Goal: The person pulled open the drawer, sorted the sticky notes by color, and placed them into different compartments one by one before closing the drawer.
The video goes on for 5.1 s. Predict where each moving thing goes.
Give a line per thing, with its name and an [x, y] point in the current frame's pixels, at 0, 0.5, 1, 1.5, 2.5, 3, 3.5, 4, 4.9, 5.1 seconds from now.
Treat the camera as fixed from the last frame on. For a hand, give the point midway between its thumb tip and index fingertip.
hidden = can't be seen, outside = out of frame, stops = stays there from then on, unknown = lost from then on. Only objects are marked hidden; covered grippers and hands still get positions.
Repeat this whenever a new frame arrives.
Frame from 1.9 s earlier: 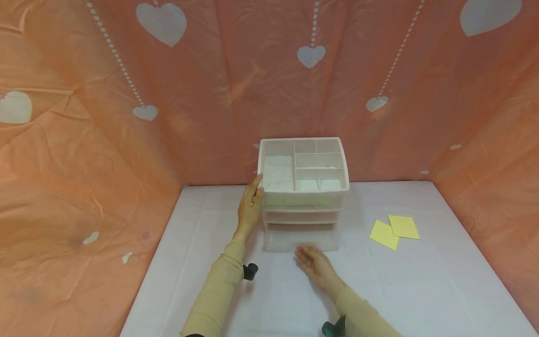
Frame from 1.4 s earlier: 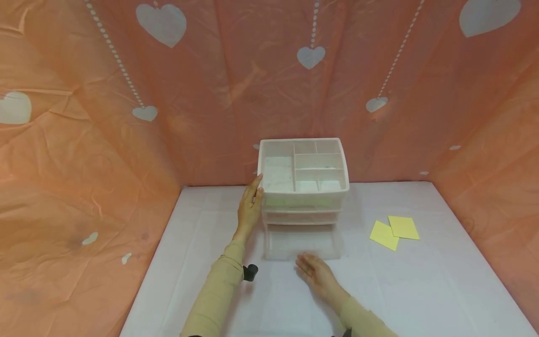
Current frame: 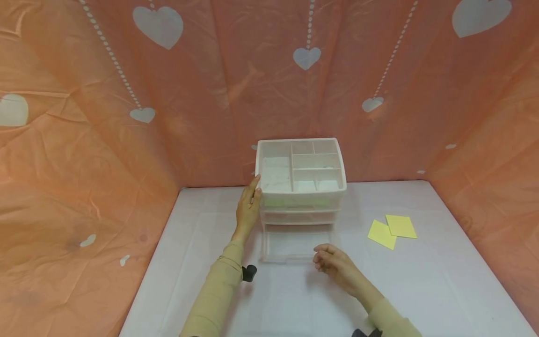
yellow sticky note pad: [401, 227] [401, 227] [401, 227] [401, 227] [400, 225] [394, 226] [395, 227] [393, 225] [365, 228] [350, 230]
right hand: [314, 253] [371, 219] [396, 214] [408, 225] [406, 236] [399, 237] [405, 234] [403, 227] [378, 227] [363, 226]

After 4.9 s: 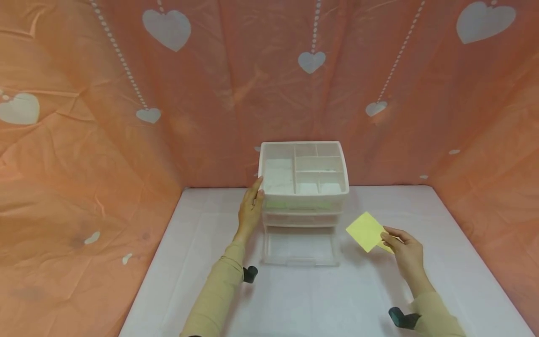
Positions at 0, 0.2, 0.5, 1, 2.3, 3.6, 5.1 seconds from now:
yellow sticky note pad: [366, 231] [352, 232] [329, 234] [299, 241] [281, 241] stops
right hand: [379, 231] [364, 229] [340, 230] [309, 232] [291, 231] [313, 227] [395, 241]

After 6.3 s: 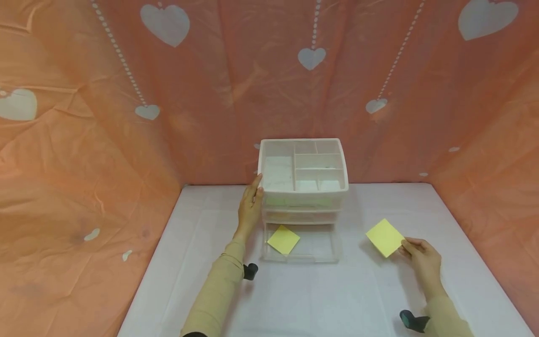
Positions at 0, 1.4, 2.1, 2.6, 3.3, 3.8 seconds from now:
yellow sticky note pad: [385, 238] [314, 239] [309, 238] stops
right hand: [398, 240] [326, 236] [322, 233] [316, 235] [298, 263] [298, 257]

